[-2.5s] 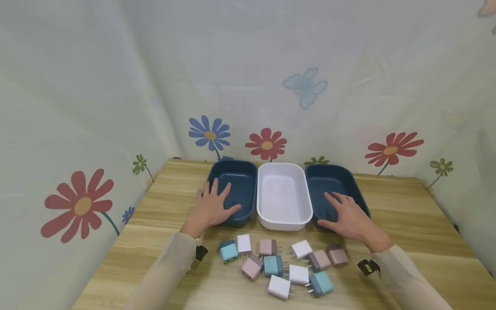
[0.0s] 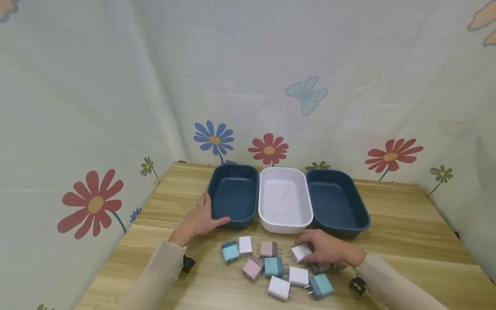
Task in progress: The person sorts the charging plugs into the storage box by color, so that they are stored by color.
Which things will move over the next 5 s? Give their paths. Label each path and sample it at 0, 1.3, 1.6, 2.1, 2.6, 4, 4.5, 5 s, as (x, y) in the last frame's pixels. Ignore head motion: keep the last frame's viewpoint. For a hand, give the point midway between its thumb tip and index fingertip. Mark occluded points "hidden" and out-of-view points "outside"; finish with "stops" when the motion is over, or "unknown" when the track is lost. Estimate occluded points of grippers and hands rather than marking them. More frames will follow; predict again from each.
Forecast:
white charging plug: (301, 252) (301, 248) (296, 244) (286, 226) (273, 211) (249, 204) (250, 197) (247, 197)
right hand: (292, 250) (291, 246) (288, 242) (277, 225) (266, 212) (243, 204) (244, 198) (241, 197)

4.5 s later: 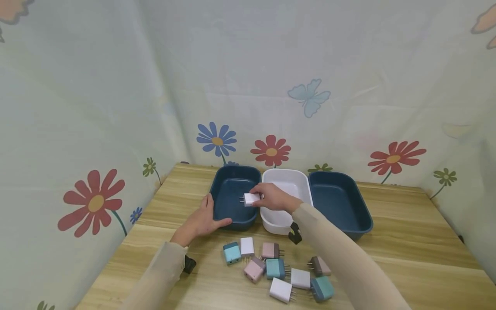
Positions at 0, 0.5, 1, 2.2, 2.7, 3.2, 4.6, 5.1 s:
white charging plug: (252, 199) (249, 199) (250, 196) (228, 198) stops
right hand: (246, 199) (243, 198) (244, 197) (266, 198) (281, 215) (290, 233) (291, 275) (291, 272)

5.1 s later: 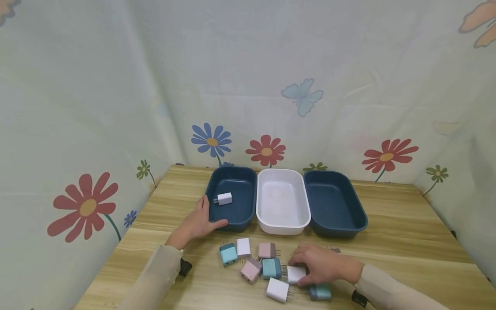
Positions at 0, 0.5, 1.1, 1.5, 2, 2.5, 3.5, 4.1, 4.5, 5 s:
white charging plug: (296, 275) (297, 271) (297, 262) (294, 252) (288, 239) (283, 227) (270, 212) (264, 209) (260, 208) (255, 205)
right hand: (286, 271) (287, 270) (288, 259) (285, 250) (279, 238) (273, 227) (260, 213) (255, 209) (252, 208) (247, 206)

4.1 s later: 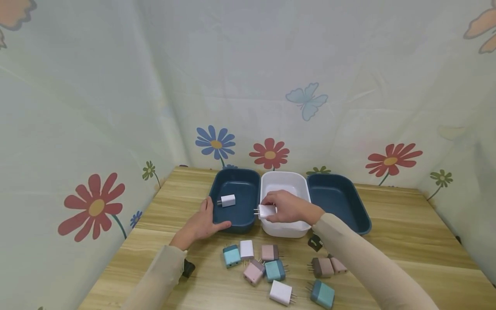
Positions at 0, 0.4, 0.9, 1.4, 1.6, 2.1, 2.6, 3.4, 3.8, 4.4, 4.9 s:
white charging plug: (267, 211) (263, 210) (258, 207) (256, 206) (254, 203) (252, 198) (249, 198) (248, 197) (244, 202) stops
right hand: (258, 211) (255, 210) (250, 208) (247, 205) (246, 203) (243, 199) (241, 198) (241, 197) (246, 192) (256, 198) (264, 215)

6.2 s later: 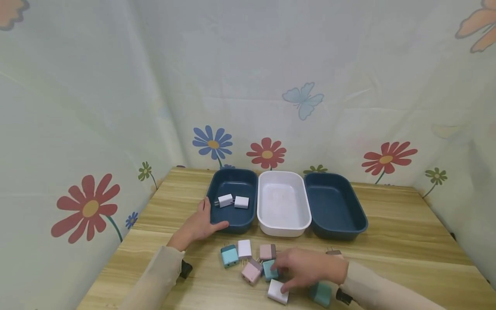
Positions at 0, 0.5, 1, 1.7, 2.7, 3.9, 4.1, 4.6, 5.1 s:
white charging plug: (278, 292) (278, 291) (279, 292) (281, 292) (279, 247) (260, 220) (257, 214) (252, 208) (247, 207)
right hand: (270, 278) (270, 286) (271, 289) (275, 288) (275, 245) (256, 219) (253, 214) (247, 208) (243, 206)

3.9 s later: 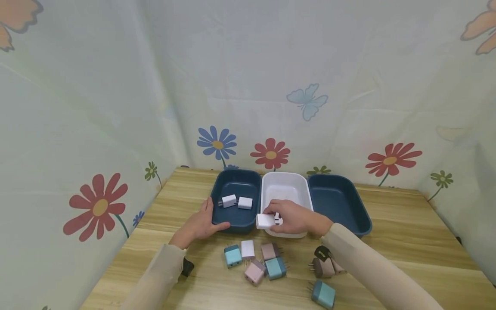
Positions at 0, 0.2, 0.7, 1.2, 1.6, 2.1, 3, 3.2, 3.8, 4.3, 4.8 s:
white charging plug: (265, 221) (262, 215) (257, 210) (251, 209) (247, 209) (243, 208) (234, 208) (228, 216) stops
right hand: (261, 220) (258, 215) (252, 210) (248, 207) (243, 208) (239, 208) (230, 208) (229, 206) (237, 206) (247, 220) (248, 241)

